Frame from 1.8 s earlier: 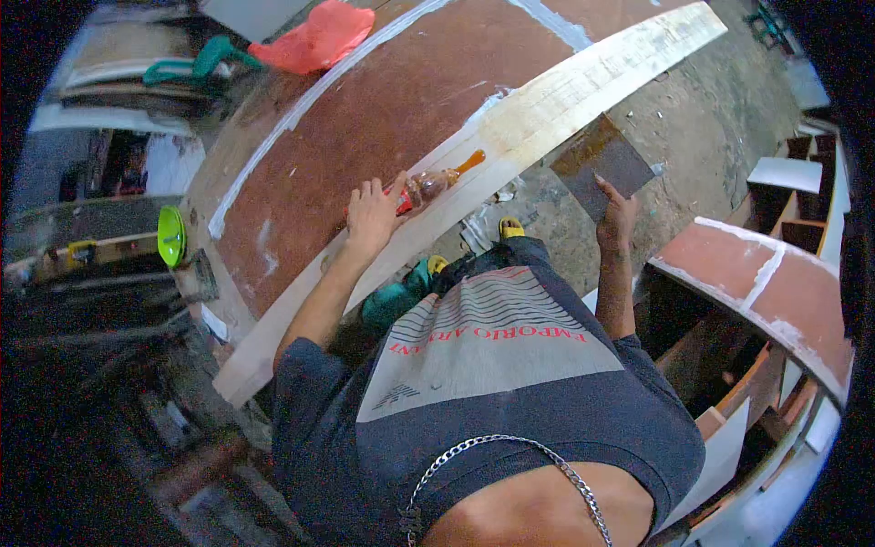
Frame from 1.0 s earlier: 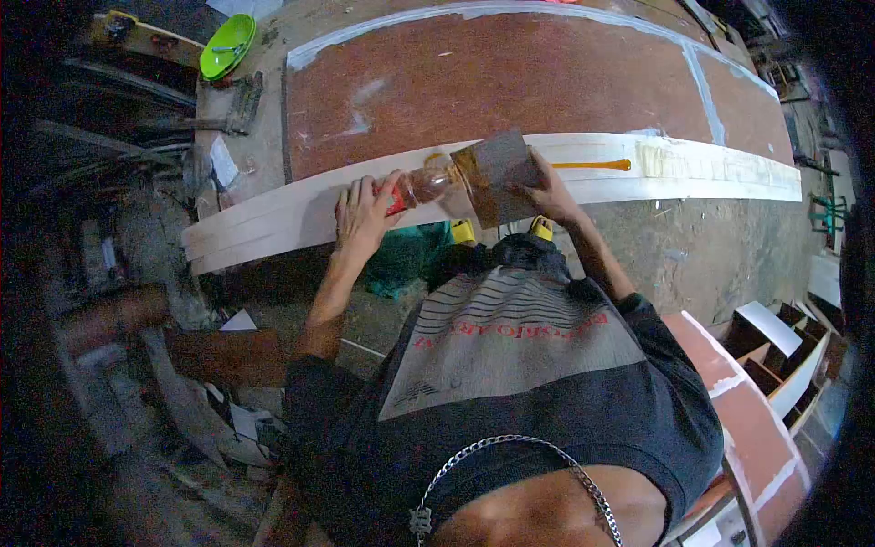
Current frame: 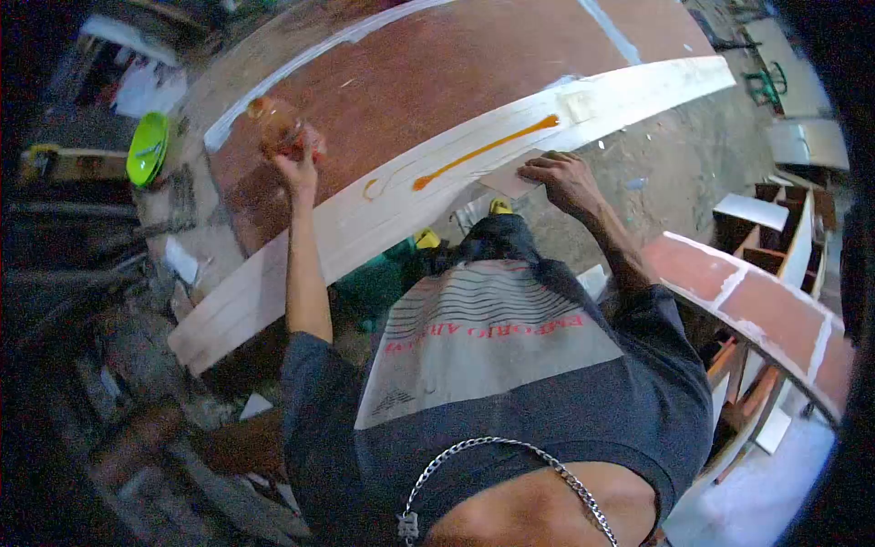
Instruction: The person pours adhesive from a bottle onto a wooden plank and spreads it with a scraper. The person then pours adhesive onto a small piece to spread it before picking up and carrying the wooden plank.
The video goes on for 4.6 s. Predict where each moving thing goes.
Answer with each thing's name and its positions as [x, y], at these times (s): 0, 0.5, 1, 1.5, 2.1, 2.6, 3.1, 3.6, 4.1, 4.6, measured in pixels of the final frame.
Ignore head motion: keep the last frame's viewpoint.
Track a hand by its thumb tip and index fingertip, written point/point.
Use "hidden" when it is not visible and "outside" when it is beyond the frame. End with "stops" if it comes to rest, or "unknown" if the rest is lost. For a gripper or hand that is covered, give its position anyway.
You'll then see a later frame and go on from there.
flat square scraper: [513, 175] [576, 130] [575, 132] [579, 134] [579, 125] [575, 115] [567, 108] [577, 140] [571, 124] [563, 109]
left hand: [315, 136]/[291, 128] [318, 134]/[274, 138] [485, 154]/[456, 110] [517, 183]/[514, 148] stops
right hand: [547, 178]/[524, 169] [598, 142]/[580, 124] [596, 143]/[577, 129] [601, 148]/[582, 128] [602, 137]/[582, 120] [595, 124]/[577, 108] [586, 121]/[568, 103] [596, 154]/[578, 133] [590, 138]/[572, 117] [580, 124]/[563, 103]

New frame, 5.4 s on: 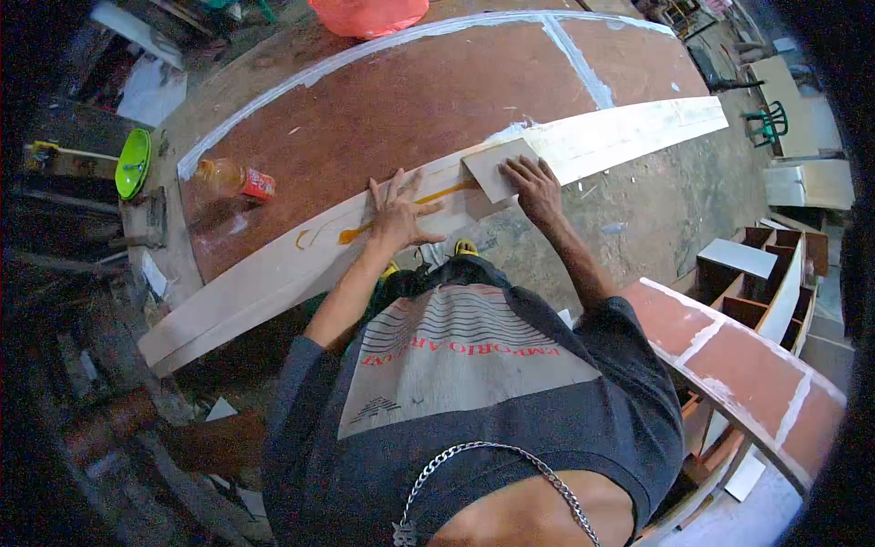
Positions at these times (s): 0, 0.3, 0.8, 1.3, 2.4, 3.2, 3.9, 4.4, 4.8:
flat square scraper: [502, 170] [508, 177] [523, 155] [497, 159] [546, 222] [484, 162] [490, 204] [465, 161] [477, 180]
left hand: [439, 243]/[439, 207] [439, 243]/[440, 208] [437, 245]/[439, 207] [437, 242]/[440, 208] [438, 244]/[441, 207] [439, 243]/[441, 206] [418, 254]/[435, 214] stops
right hand: [523, 185]/[502, 163] [532, 194]/[513, 170] [550, 163]/[539, 146] [530, 160]/[512, 154] [578, 212]/[556, 213] [507, 171]/[488, 160] [517, 214]/[499, 199] [496, 167]/[478, 158] [508, 172]/[490, 170]

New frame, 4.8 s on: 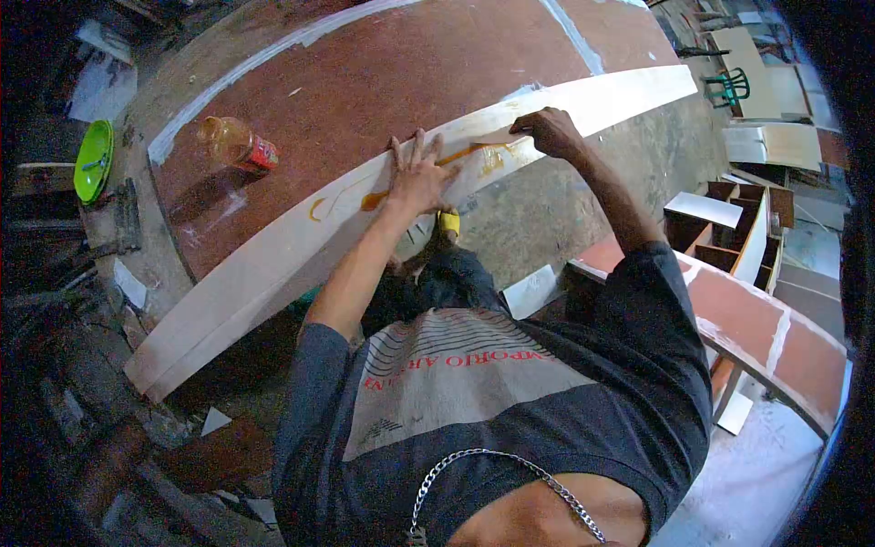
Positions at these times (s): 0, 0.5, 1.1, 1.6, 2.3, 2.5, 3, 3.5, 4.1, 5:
flat square scraper: [500, 138] [539, 221] [483, 149] [465, 136] [518, 180] [544, 169] [576, 144] [567, 94] [550, 97] [554, 101]
long pale wooden plank: [448, 161] [452, 164] [447, 166] [464, 156] [487, 144] [501, 132] [537, 124] stops
left hand: [450, 212]/[461, 168] [448, 217]/[458, 175] [427, 227]/[439, 184] unknown
right hand: [531, 130]/[514, 128] [562, 209]/[542, 210] [520, 155]/[497, 140] [493, 146]/[473, 132] [537, 197]/[524, 179] [557, 186]/[547, 169] [595, 159]/[582, 141] [587, 98]/[576, 90] [577, 102]/[562, 95] [582, 104]/[568, 98]

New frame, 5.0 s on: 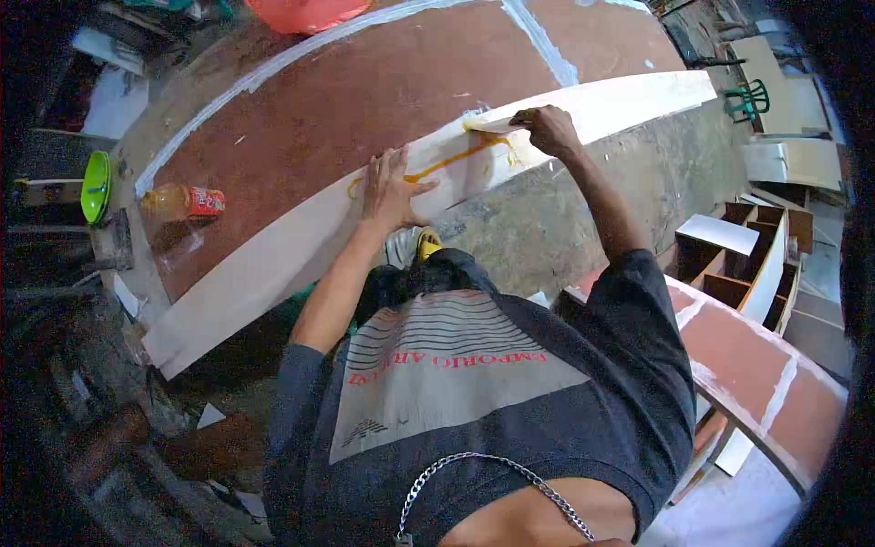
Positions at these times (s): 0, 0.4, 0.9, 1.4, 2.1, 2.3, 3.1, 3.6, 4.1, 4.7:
flat square scraper: [498, 127] [527, 172] [494, 141] [472, 135] [489, 201] [499, 138] [499, 179] [476, 152] [443, 147] [452, 213]
long pale wooden plank: [462, 161] [461, 161] [456, 164] [453, 166] [451, 165] [452, 164] [452, 162] [453, 168] [443, 172] [437, 173]
left hand: [427, 223]/[436, 183] [427, 225]/[437, 183] [429, 223]/[438, 183] [431, 223]/[434, 187] [431, 221]/[436, 183] [431, 223]/[436, 185] [429, 223]/[435, 188] [431, 223]/[437, 184] [420, 228]/[422, 189] [334, 276]/[302, 205]
right hand: [532, 128]/[515, 122] [560, 170]/[542, 167] [523, 148]/[509, 139] [496, 140]/[479, 131] [519, 212]/[495, 201] [530, 147]/[514, 135] [537, 176]/[517, 172] [501, 160]/[495, 152] [470, 151]/[452, 142] [480, 223]/[462, 210]

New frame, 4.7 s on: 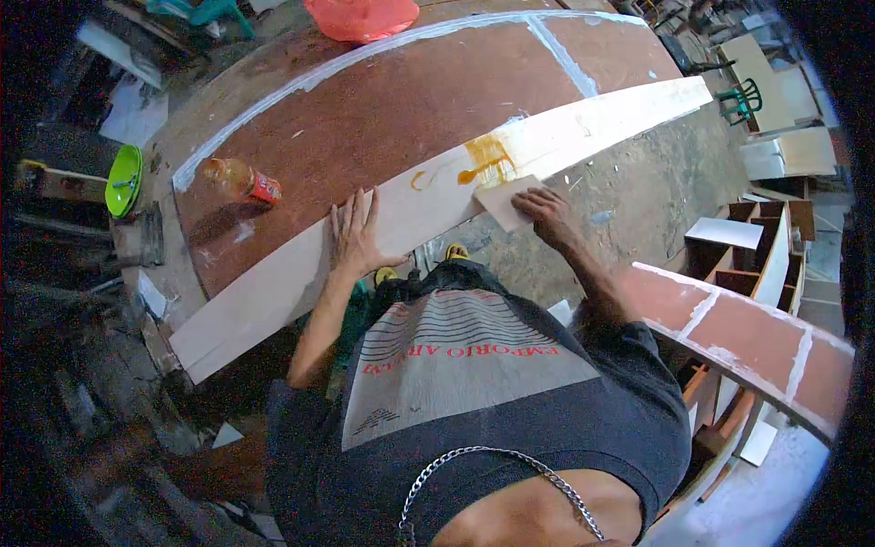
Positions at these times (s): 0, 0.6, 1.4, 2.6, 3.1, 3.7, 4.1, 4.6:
flat square scraper: [510, 202] [526, 192] [546, 128] [565, 199] [510, 147] [500, 154] [501, 143] [499, 170]
long pale wooden plank: [500, 164] [536, 149] [537, 149] hidden [530, 153] [527, 151] stops
left hand: [400, 263]/[375, 190] [441, 236]/[441, 184] [444, 237]/[448, 196] unknown
right hand: [534, 211]/[518, 200] [551, 203]/[534, 187] [570, 127]/[559, 119] [588, 193]/[576, 189] [542, 153]/[526, 142] [525, 160]/[505, 148] [524, 150]/[507, 138] [521, 183]/[503, 164]

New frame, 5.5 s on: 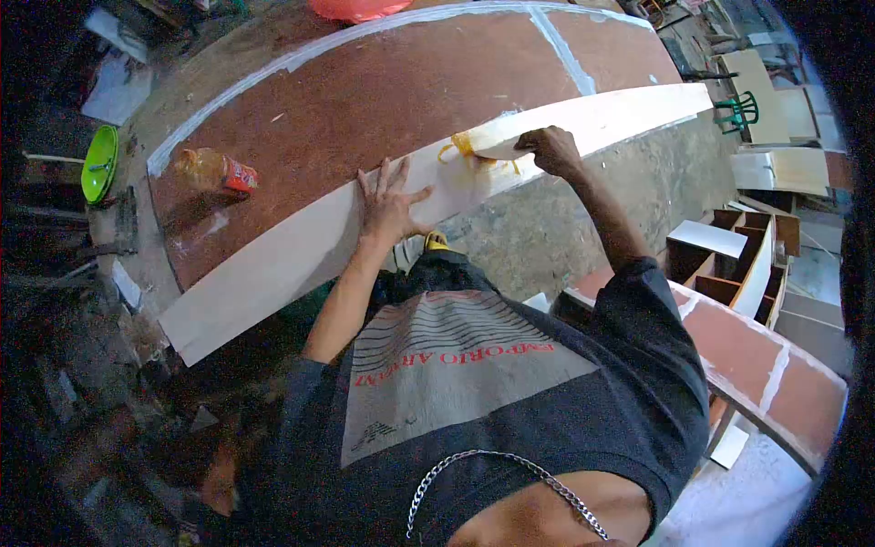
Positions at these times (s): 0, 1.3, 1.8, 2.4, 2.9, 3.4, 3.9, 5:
flat square scraper: [503, 149] [454, 158] [457, 175] [445, 215] [495, 150] [460, 145] [502, 200] [498, 151]
long pale wooden plank: [517, 149] [496, 156] [501, 156] [515, 148] [492, 158] [485, 157] [485, 162] [542, 141]
left hand: [428, 234]/[431, 190] [383, 254]/[391, 207] [382, 256]/[390, 208] [387, 251]/[391, 210] [384, 256]/[389, 210] [382, 254]/[389, 209] [381, 256]/[389, 207] [419, 239]/[423, 180]
right hand: [535, 149]/[519, 144] [487, 161]/[467, 152] [478, 182]/[462, 171] [466, 230]/[447, 213] [529, 153]/[514, 142] [493, 149]/[477, 141] [532, 197]/[516, 195] [526, 156]/[507, 144]

